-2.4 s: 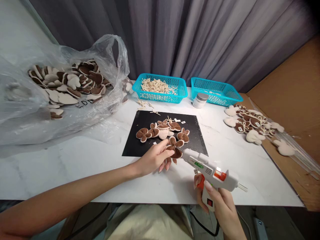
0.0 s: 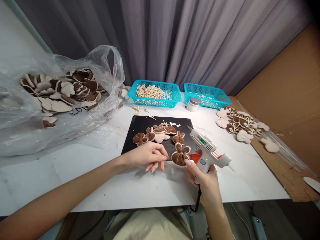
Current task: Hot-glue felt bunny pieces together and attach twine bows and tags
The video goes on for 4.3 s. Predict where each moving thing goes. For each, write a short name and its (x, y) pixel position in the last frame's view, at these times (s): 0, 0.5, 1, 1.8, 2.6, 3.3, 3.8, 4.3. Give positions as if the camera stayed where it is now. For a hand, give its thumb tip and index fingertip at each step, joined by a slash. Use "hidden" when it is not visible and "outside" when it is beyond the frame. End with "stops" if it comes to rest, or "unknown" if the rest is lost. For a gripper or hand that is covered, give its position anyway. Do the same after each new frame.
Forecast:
white hot glue gun: (208, 151) (206, 150) (211, 171) (205, 187) stops
brown felt bunny: (180, 155) (178, 156) (171, 153) (172, 150) stops
left hand: (169, 158)/(166, 161) (172, 170)/(172, 159) (175, 160)/(175, 163) (175, 158)/(176, 161) stops
right hand: (188, 159)/(192, 158) (186, 161)/(189, 160) (199, 180)/(196, 178) (193, 198)/(190, 200) (194, 197)/(191, 194) (195, 197)/(191, 193) (193, 199)/(189, 196) (195, 196)/(192, 191)

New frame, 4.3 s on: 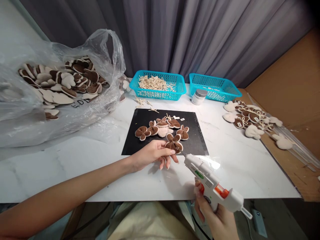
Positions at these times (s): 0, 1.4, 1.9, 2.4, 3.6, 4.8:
white hot glue gun: (210, 183) (212, 183) (213, 181) (213, 174) (215, 144) (215, 144)
left hand: (176, 151)/(177, 155) (176, 152)/(177, 155) (176, 150)/(176, 154) (176, 151)/(176, 153) (174, 158)/(174, 159) (172, 159)/(173, 160)
right hand: (198, 192)/(195, 186) (197, 190)/(191, 186) (197, 191)/(194, 189) (210, 185)/(201, 193) (191, 123)/(189, 124) (175, 120)/(170, 119)

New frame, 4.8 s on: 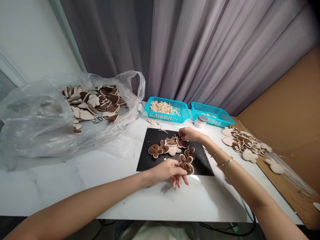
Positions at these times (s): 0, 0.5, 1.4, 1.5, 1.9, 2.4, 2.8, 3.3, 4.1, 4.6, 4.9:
small white tag: hidden (192, 140) (199, 172) (196, 172) (192, 174) (192, 175) (193, 176) (191, 170) stops
left hand: (189, 173)/(188, 175) (189, 172)/(187, 174) (191, 169)/(190, 170) (191, 170)/(191, 171) (193, 171)/(193, 172) (193, 171)/(193, 173) (193, 171)/(193, 172) (194, 171)/(194, 172) (194, 174)/(194, 175) (194, 172)/(195, 178) (196, 174)/(193, 178)
right hand: (185, 139)/(180, 138) (194, 142)/(193, 142) (203, 174)/(201, 171) (201, 175)/(200, 172) (196, 172)/(197, 175) (196, 170)/(197, 174) (196, 170)/(202, 173) (193, 167)/(200, 165) (195, 170)/(199, 166) stops

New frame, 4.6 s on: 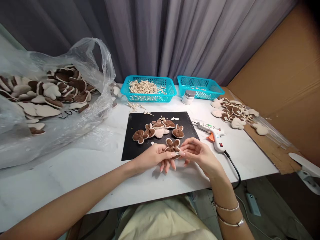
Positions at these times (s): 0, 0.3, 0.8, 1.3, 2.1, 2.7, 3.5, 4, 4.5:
brown felt bunny: (173, 147) (172, 148) (171, 155) (169, 155) (169, 153) (171, 155) (172, 159) stops
small white tag: (177, 153) (176, 154) hidden hidden hidden hidden (175, 162) stops
twine bow: (148, 113) (148, 113) (148, 113) (145, 115) (171, 146) (170, 151) stops
left hand: (178, 154)/(181, 158) (180, 156)/(179, 159) (178, 163)/(176, 167) (175, 162)/(175, 167) (177, 159)/(175, 164) (179, 161)/(179, 162) (174, 152)/(174, 159) stops
right hand: (181, 152)/(184, 147) (179, 153)/(184, 148) (162, 117)/(161, 117) (142, 113)/(143, 111) (181, 143)/(182, 142) (178, 151)/(177, 151) (182, 153)/(177, 156) (181, 153)/(177, 156) (179, 153)/(175, 156)

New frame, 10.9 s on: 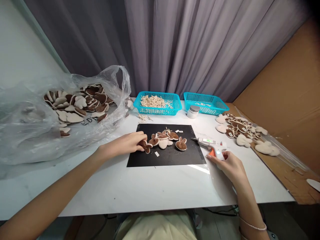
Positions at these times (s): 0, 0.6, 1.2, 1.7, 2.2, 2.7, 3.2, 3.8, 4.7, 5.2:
white hot glue gun: (214, 147) (195, 178) (185, 172) (186, 171) (184, 170) (184, 169) (185, 170) (187, 166) (192, 167) (190, 175)
brown felt bunny: (145, 145) (160, 158) (162, 160) (161, 159) (161, 159) (162, 159) (162, 159) (162, 159) (161, 157) (163, 156)
left hand: (144, 149)/(143, 148) (167, 162)/(164, 161) (167, 163)/(166, 162) (167, 162)/(165, 162) (168, 162)/(165, 163) (168, 162)/(166, 162) (168, 162)/(165, 162) (169, 163)/(167, 161) (167, 161)/(164, 162) (165, 161)/(167, 162)
right hand: (209, 155)/(220, 159) (189, 190)/(183, 186) (182, 187)/(179, 188) (182, 186)/(180, 189) (181, 186)/(182, 190) (182, 185)/(184, 192) (182, 184)/(185, 192) (185, 182)/(188, 190) (190, 182)/(192, 189) (185, 191)/(185, 196)

